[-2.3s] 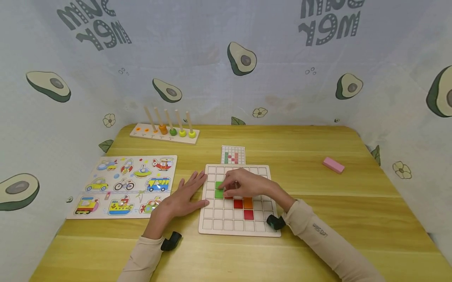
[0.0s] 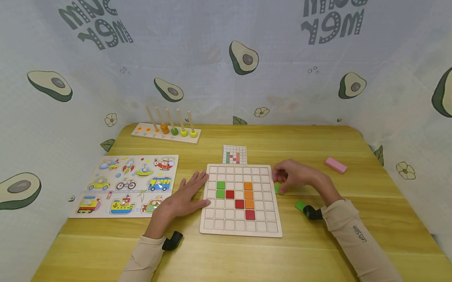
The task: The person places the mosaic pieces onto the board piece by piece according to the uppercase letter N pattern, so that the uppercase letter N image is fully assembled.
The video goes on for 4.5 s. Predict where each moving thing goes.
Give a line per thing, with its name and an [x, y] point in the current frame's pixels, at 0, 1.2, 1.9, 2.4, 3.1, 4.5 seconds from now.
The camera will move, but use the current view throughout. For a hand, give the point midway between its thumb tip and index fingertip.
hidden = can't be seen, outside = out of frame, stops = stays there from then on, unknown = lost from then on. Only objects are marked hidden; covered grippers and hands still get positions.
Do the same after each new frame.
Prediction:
green square mosaic tile: [278, 189] [279, 178] [268, 184] [257, 187] [240, 194] [222, 200]
right hand: [286, 188] [290, 180] [277, 181] [265, 185] [250, 192] [231, 199]

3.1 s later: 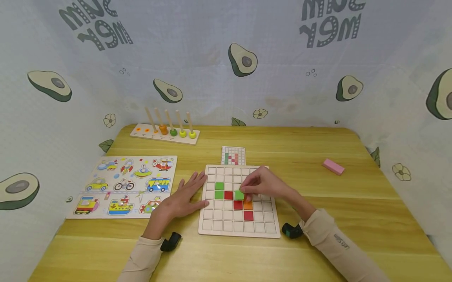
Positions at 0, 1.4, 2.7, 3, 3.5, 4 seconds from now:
green square mosaic tile: [239, 195] [220, 201] stops
right hand: [249, 193] [230, 200] [228, 202] [231, 197] [248, 193] [283, 193]

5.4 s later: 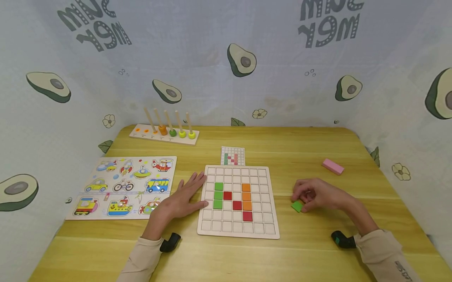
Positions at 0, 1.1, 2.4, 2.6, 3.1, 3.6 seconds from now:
green square mosaic tile: [297, 206] [295, 204] [254, 197] [243, 199] [226, 207] [217, 213]
right hand: [306, 208] [304, 204] [263, 195] [253, 198] [235, 206] [225, 211]

